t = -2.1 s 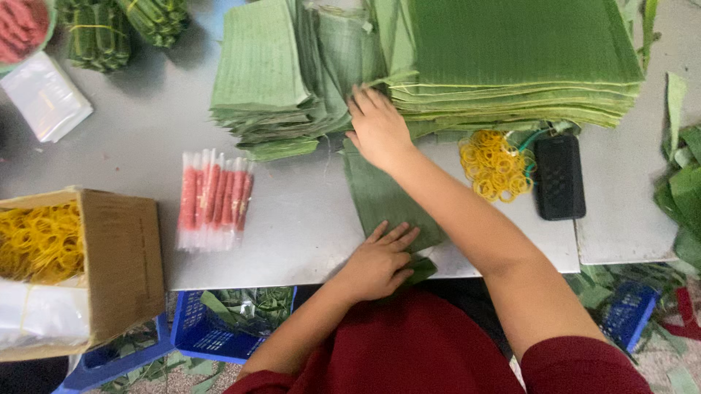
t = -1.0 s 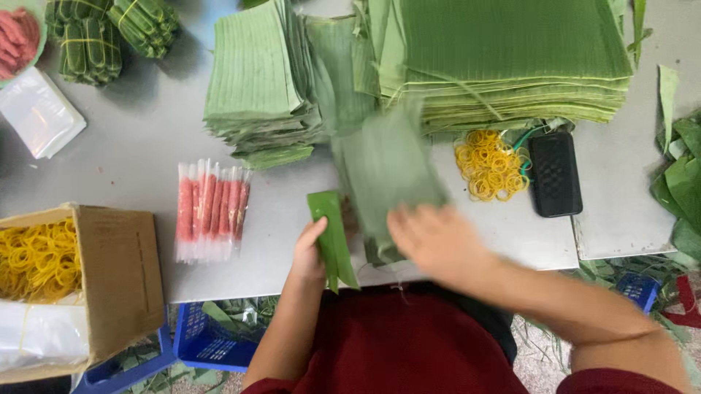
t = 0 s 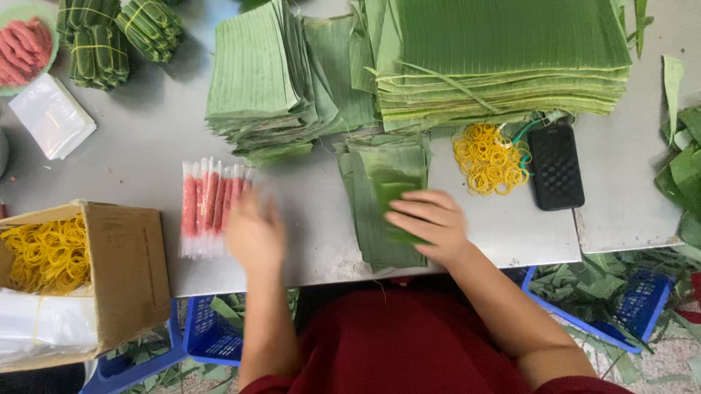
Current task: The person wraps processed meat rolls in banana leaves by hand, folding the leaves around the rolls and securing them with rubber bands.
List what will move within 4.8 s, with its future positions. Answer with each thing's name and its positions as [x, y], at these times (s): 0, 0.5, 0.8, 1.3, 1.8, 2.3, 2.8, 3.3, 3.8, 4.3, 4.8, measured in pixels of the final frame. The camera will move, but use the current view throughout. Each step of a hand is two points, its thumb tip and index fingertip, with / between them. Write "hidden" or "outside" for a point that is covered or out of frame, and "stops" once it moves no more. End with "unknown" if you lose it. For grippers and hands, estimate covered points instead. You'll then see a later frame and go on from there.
dark green banana leaf strip: [399, 208] [390, 218] [388, 217] [388, 217] [389, 210] [381, 207] [387, 225] [383, 219] [388, 223] [383, 220] [391, 211]
plastic-wrapped pink meat roll: [246, 192] [247, 188] [377, 218] [389, 224] hidden hidden hidden hidden hidden hidden hidden
left hand: [275, 201]/[263, 186] [250, 195]/[239, 197] [366, 217]/[371, 208] [378, 224]/[371, 221] [385, 231]/[380, 219] [381, 241]/[379, 232] [382, 268]/[380, 252] [381, 270]/[388, 254] [385, 237]/[387, 229] [389, 262]/[388, 238] [383, 207]/[380, 201]
right hand: [410, 229]/[395, 215] [386, 263]/[379, 232] [404, 228]/[398, 227] [404, 228]/[409, 222] [396, 235]/[396, 222] [398, 223]/[386, 204] [406, 267]/[394, 220] [415, 267]/[391, 219] [402, 235]/[393, 219] [405, 253]/[393, 223] [404, 215]/[406, 193]

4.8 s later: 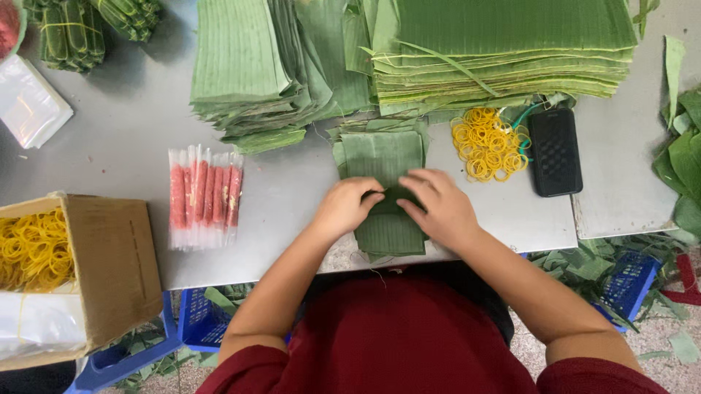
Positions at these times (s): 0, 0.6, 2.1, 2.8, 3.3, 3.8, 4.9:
pale banana leaf wrapper: [384, 181] [386, 177] [388, 186] [402, 214] [408, 217] [424, 223] [398, 201]
left hand: [381, 196]/[378, 190] [383, 193]/[378, 186] [396, 202]/[393, 169] [395, 214]/[409, 182] [398, 214]/[416, 196] [408, 252]/[428, 192] [397, 233]/[396, 169]
right hand: [404, 204]/[406, 181] [394, 202]/[392, 187] [396, 233]/[382, 195] [395, 223]/[395, 199] [398, 225]/[397, 202] [437, 200]/[427, 195] [435, 188]/[436, 183]

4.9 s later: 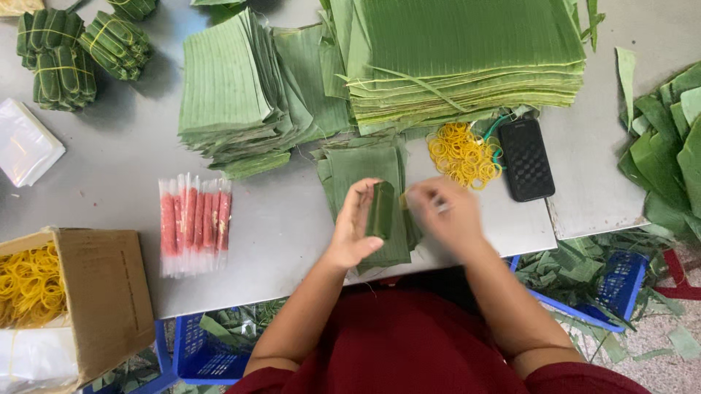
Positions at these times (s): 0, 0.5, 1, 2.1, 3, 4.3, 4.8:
pale banana leaf wrapper: [381, 211] [371, 221] [321, 183] [377, 248] [271, 192] stops
yellow rubber band: [406, 200] [377, 215] [348, 212] [376, 248] [271, 192] stops
dark green banana leaf strip: hidden hidden hidden hidden hidden [134, 68] [387, 159]
large dark green banana leaf: [473, 33] [473, 33] [473, 33] [473, 33] [473, 33] [496, 9] [488, 28]
left hand: [382, 242]/[377, 182] [380, 250]/[366, 192] [318, 198]/[329, 165] [373, 289]/[384, 214] [357, 84]/[349, 56] [64, 11]/outside [366, 195]/[377, 190]
right hand: [417, 197]/[418, 193] [393, 235]/[390, 235] [381, 265]/[376, 251] [400, 215]/[395, 229] [449, 87]/[452, 85] [417, 56]/[436, 54] [384, 151]/[381, 135]

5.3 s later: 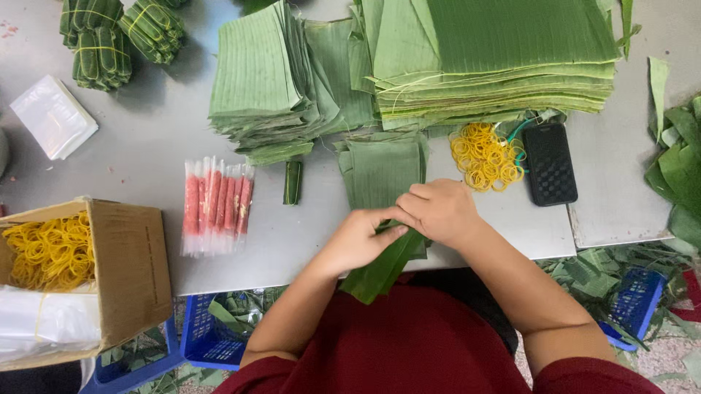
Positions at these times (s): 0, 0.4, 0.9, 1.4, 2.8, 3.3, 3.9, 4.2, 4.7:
plastic-wrapped pink meat roll: [244, 205] [244, 205] [260, 195] [375, 208] hidden hidden hidden hidden hidden
dark green banana leaf strip: [383, 260] [383, 240] [385, 199] [391, 204] [388, 194] [391, 219] [392, 206] [391, 199] hidden
pale banana leaf wrapper: [387, 186] [387, 186] [387, 186] [387, 186] [387, 186] [387, 186] [387, 186] [394, 181] [372, 178]
left hand: [401, 230]/[406, 223] [382, 242]/[375, 235] [258, 195]/[247, 203] [348, 203]/[364, 201] [382, 213]/[389, 201] [387, 266]/[388, 247] [389, 223]/[384, 215] [386, 206]/[380, 197] [392, 205]/[391, 198]
right hand: [390, 214]/[412, 210] [385, 233]/[378, 221] [376, 246]/[371, 226] [406, 213]/[403, 223] [409, 217]/[397, 202] [412, 263]/[398, 216] [406, 225]/[402, 211] [398, 230]/[395, 208] [401, 216]/[398, 199]

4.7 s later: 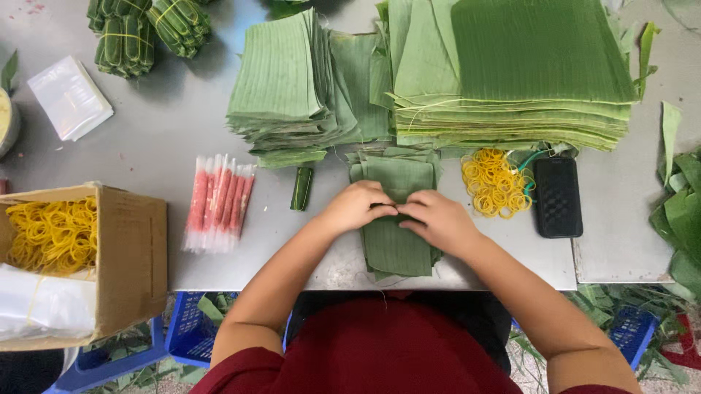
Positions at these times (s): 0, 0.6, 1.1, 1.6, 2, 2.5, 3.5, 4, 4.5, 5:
pale banana leaf wrapper: [396, 192] [395, 178] [387, 167] [394, 206] [399, 215] [406, 251] [420, 248] [406, 244] [408, 225] [379, 215]
yellow rubber band: hidden hidden hidden hidden hidden hidden hidden [516, 181] [424, 222] [384, 224]
left hand: [394, 214]/[393, 207] [389, 204]/[389, 185] [386, 174]/[381, 153] [398, 215]/[391, 208] [406, 251]/[399, 194] [387, 241]/[422, 227] [426, 272]/[419, 219] [418, 276]/[404, 210] [403, 258]/[408, 194] [388, 246]/[368, 186]
right hand: [403, 227]/[402, 209] [399, 198]/[398, 178] [395, 178]/[397, 156] [394, 253]/[388, 212] [400, 240]/[397, 206] [396, 249]/[393, 237] [436, 214]/[419, 215] [520, 172]/[523, 170] [427, 223]/[425, 216] [398, 259]/[400, 260]

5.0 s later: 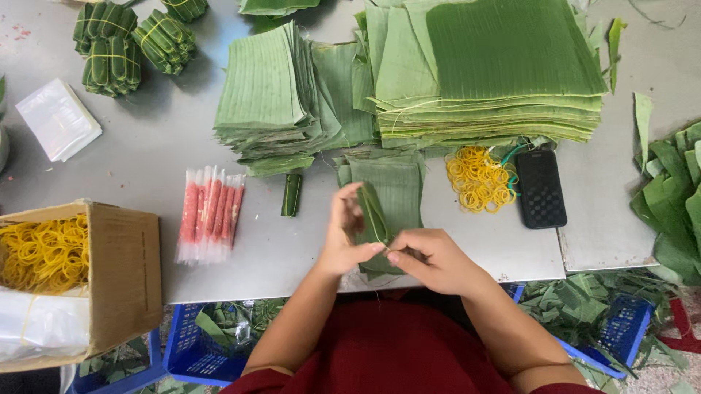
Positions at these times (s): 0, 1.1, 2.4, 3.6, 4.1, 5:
pale banana leaf wrapper: [372, 214] [396, 230] [303, 208] hidden hidden hidden
yellow rubber band: [378, 224] [396, 230] [303, 208] hidden hidden hidden
large dark green banana leaf: [513, 48] [513, 48] [497, 73] [459, 107] [457, 119] [526, 62]
dark green banana leaf strip: hidden hidden hidden [290, 131] [312, 143] [272, 174]
left hand: [381, 245]/[361, 187] [409, 267]/[395, 197] [366, 135]/[377, 123] [291, 133]/[312, 118] [304, 161]/[311, 147] [274, 160]/[283, 143]
right hand: [392, 258]/[394, 259] [406, 245]/[387, 224] [432, 110]/[431, 102] [503, 148]/[506, 135] [486, 118]/[484, 112] [400, 217]/[397, 222]

